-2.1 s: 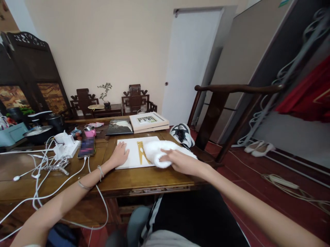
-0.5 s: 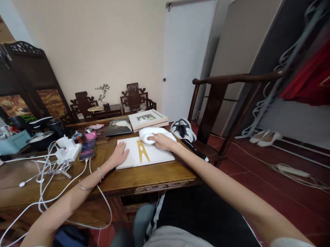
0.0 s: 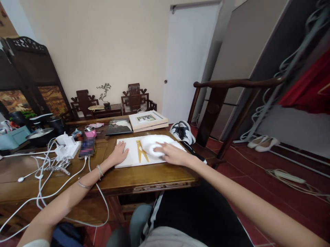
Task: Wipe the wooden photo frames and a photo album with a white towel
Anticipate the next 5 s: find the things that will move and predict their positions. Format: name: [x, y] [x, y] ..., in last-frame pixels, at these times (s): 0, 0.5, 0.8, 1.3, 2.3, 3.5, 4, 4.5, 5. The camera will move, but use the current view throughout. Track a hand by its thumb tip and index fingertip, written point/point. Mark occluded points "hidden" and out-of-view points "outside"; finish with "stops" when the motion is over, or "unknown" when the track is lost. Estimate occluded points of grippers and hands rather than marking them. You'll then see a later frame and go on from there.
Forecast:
white towel: [158, 145] [148, 150] [145, 146] [147, 151] [144, 149] [129, 136] [166, 148] [157, 134] [168, 155]
right hand: [167, 155]/[153, 153] [152, 163]/[140, 159] [147, 158]/[138, 154] [149, 165]/[136, 163] [144, 160]/[137, 158] [127, 141]/[122, 140] [174, 159]/[162, 156] [160, 141]/[153, 141] [181, 168]/[168, 168]

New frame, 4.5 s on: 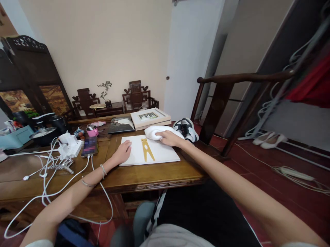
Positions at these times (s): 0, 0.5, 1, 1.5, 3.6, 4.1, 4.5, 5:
white towel: [160, 132] [172, 154] [157, 132] [168, 150] [139, 137] [146, 138] [128, 135] [165, 146]
left hand: [130, 147]/[134, 143] [131, 147]/[134, 144] [128, 145]/[131, 142] [128, 145]/[131, 142] [124, 138]/[126, 133] [130, 146]/[132, 144] stops
right hand: [163, 140]/[155, 139] [184, 167]/[171, 167] [158, 140]/[150, 137] [176, 159]/[164, 159] [135, 149]/[130, 147] [148, 143]/[144, 144] [129, 136]/[125, 137] [177, 156]/[169, 159]

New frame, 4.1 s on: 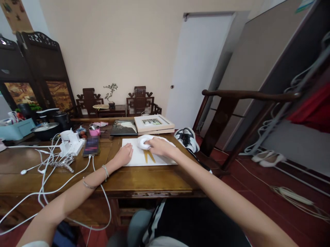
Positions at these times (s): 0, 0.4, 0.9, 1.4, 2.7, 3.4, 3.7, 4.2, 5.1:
white towel: [151, 143] [132, 138] [170, 153] [158, 136] [162, 151] [148, 140] [155, 160] [149, 138] [144, 140]
left hand: [133, 149]/[135, 148] [132, 149]/[134, 149] [132, 151]/[133, 147] [132, 150]/[133, 146] [133, 150]/[134, 146] [133, 150]/[134, 147] [133, 150]/[134, 146] [132, 149]/[133, 145] [126, 140]/[128, 137]
right hand: [152, 148]/[148, 149] [132, 140]/[129, 140] [181, 165]/[172, 167] [159, 142]/[152, 140] [168, 163]/[158, 162] [150, 151]/[140, 147] [167, 177]/[152, 178] [147, 147]/[141, 143] [140, 149]/[135, 147]

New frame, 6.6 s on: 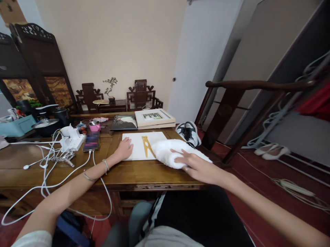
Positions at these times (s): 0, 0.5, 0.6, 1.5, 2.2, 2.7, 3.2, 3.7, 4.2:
white towel: [174, 153] [159, 131] [159, 132] [158, 132] [159, 135] [171, 151] [157, 132] [153, 151] [150, 135]
right hand: [185, 167]/[172, 165] [161, 137]/[154, 137] [163, 138]/[155, 139] [163, 136]/[157, 138] [166, 140]/[159, 138] [184, 162]/[174, 163] [155, 138]/[148, 135] [163, 163]/[160, 167] [149, 144]/[141, 142]

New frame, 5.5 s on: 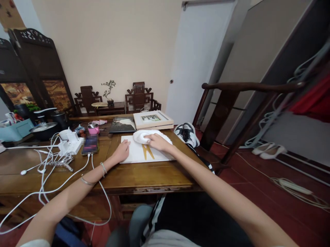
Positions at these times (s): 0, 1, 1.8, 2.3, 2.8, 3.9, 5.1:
white towel: [148, 137] [163, 142] [158, 135] [172, 155] [163, 141] [166, 147] [153, 154]
right hand: [150, 142]/[143, 143] [172, 150]/[165, 152] [162, 139]/[156, 141] [186, 168]/[179, 171] [168, 150]/[161, 151] [176, 156]/[168, 158] [162, 168]/[152, 169]

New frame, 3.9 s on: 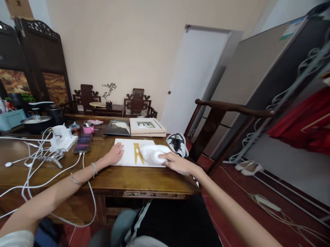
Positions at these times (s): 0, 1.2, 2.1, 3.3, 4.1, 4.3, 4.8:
white towel: [156, 154] [143, 160] [138, 143] hidden [150, 142] [156, 156] [151, 142]
right hand: [164, 164]/[157, 165] [150, 173]/[140, 173] [136, 150]/[130, 148] unknown

